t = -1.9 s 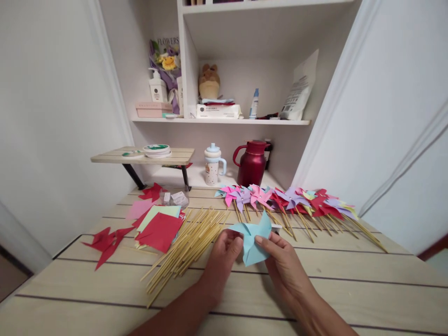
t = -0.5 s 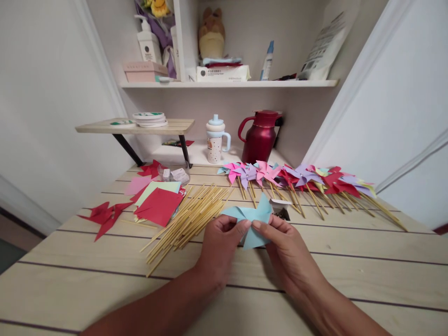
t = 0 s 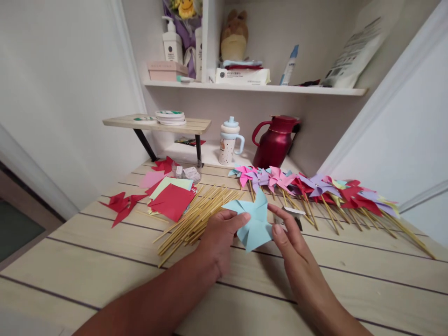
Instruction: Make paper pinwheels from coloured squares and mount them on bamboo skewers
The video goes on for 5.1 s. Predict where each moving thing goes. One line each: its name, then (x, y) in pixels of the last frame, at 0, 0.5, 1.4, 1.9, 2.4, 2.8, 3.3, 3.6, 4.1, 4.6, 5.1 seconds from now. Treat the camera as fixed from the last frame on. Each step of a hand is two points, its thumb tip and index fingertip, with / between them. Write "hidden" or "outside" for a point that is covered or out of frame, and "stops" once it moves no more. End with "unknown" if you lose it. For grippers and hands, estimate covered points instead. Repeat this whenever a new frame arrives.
light blue paper pinwheel: (252, 222) (239, 213) (253, 216) (255, 217) (258, 218) (258, 218) (261, 221) (265, 225) (273, 223) (281, 214) (274, 222)
left hand: (254, 214)/(249, 222) (240, 206)/(234, 216) (255, 217)/(252, 223) (257, 219)/(251, 226) (260, 221)/(254, 228) (259, 218)/(255, 229) (253, 219)/(253, 227) (257, 224)/(262, 230) (266, 221)/(260, 200) (282, 232)/(272, 211) (274, 228)/(266, 222)
right hand: (273, 225)/(268, 208) (259, 240)/(254, 219) (266, 229)/(263, 230) (265, 225)/(266, 229) (263, 226)/(266, 232) (271, 222)/(274, 216) (278, 224)/(286, 203) (273, 225)/(270, 216) (273, 225)/(274, 231) (279, 221)/(279, 223) (272, 227)/(275, 234)

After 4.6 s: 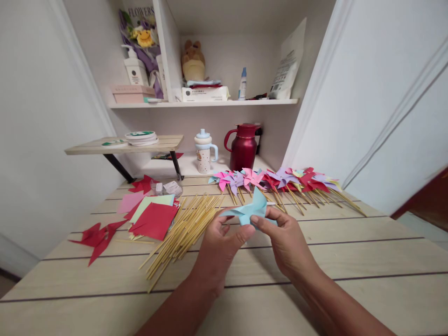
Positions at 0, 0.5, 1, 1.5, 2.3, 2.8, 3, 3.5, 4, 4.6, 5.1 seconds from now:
light blue paper pinwheel: (251, 210) (248, 218) (247, 217) (225, 213) (225, 201) (228, 204) (231, 206) stops
left hand: (252, 225)/(245, 209) (247, 223)/(241, 220) (245, 223)/(241, 219) (224, 213)/(221, 217) (227, 204)/(223, 206) (229, 205)/(227, 207) (232, 207)/(229, 209) stops
right hand: (251, 216)/(252, 219) (247, 223)/(251, 229) (247, 222)/(250, 227) (264, 206)/(263, 195) (278, 198)/(278, 203) (270, 213)/(268, 220) (269, 213)/(266, 220) (267, 208)/(269, 215) (252, 243)/(254, 250) (252, 242)/(250, 247) (254, 250)/(254, 249)

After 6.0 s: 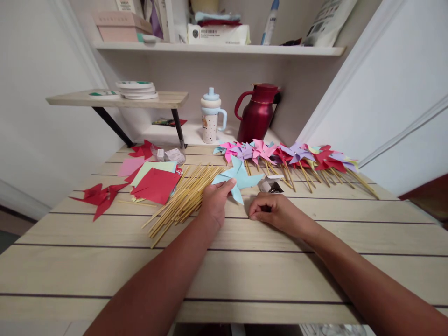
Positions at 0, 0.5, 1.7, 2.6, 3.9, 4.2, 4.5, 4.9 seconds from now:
light blue paper pinwheel: (238, 179) (235, 178) (258, 183) (261, 183) (261, 185) (265, 184) stops
small metal pin: (250, 217) hidden hidden hidden (261, 194) hidden hidden hidden
left hand: (240, 179)/(236, 182) (236, 178)/(234, 181) (253, 188)/(248, 186) (257, 191)/(254, 190) (257, 192)/(257, 192) (256, 192)/(261, 194) (257, 193)/(264, 193) (253, 190)/(259, 190)
right hand: (252, 216)/(253, 220) (258, 196)/(258, 200) (266, 193)/(263, 197) stops

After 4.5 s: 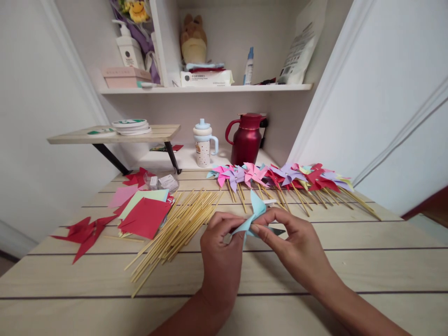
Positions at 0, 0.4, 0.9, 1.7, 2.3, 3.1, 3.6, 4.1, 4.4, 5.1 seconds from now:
light blue paper pinwheel: (253, 217) (253, 213) (249, 221) (249, 216) (253, 214) (255, 223) (254, 231) stops
left hand: (247, 225)/(252, 226) (242, 222)/(248, 223) (246, 224)/(245, 222) (242, 222)/(245, 220) (244, 220)/(246, 219) (240, 228)/(254, 227) (237, 232)/(256, 228) (235, 236)/(256, 230) (236, 235)/(255, 230) (234, 231)/(251, 225)
right hand: (254, 225)/(258, 230) (253, 223)/(257, 228) (253, 222)/(256, 228) (252, 222)/(254, 228) (254, 220)/(262, 225) (254, 224)/(253, 221) (261, 225)/(258, 221) (262, 225)/(257, 225) stops

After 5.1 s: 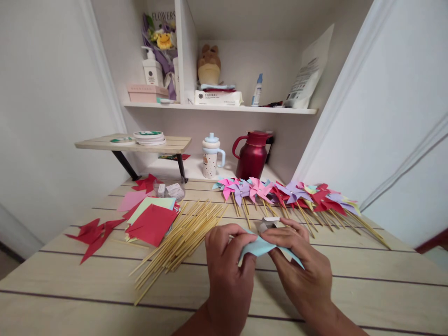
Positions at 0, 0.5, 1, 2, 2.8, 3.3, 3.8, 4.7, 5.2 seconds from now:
light blue paper pinwheel: (262, 246) (264, 248) (268, 255) (260, 239) (274, 239) (279, 260) (279, 268) (282, 268) (282, 264)
left hand: (241, 246)/(258, 241) (244, 243)/(260, 243) (253, 250)/(267, 249) (252, 233)/(252, 244) (253, 236)/(250, 225) (248, 246)/(265, 242) (261, 252)/(278, 257) (255, 254)/(278, 258) (255, 253)/(277, 257)
right hand: (267, 242)/(264, 242) (269, 244)/(263, 245) (279, 247)/(271, 248) (259, 241)/(261, 234) (272, 236)/(274, 232) (293, 257)/(284, 255) (289, 261)/(281, 260) (280, 260)/(280, 258) (278, 259)/(277, 260)

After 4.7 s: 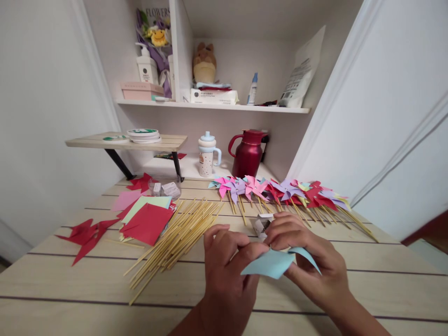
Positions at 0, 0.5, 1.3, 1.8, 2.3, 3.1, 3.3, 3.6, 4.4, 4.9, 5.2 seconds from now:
light blue paper pinwheel: (275, 261) (275, 258) (275, 262) (274, 253) (272, 225) (269, 230) (269, 232) (270, 231) (277, 238) stops
left hand: (250, 249)/(271, 252) (250, 248)/(271, 251) (252, 251)/(271, 252) (250, 245)/(269, 249) (219, 224)/(219, 211) (85, 268)/(91, 257) unknown
right hand: (273, 255)/(274, 252) (272, 253)/(270, 254) (271, 252)/(277, 252) (267, 243)/(270, 248) (271, 225)/(274, 220) (269, 232)/(270, 226) (268, 233)/(270, 227) (268, 234)/(269, 226) (275, 241)/(278, 236) (275, 243)/(276, 238) (275, 245)/(276, 240)

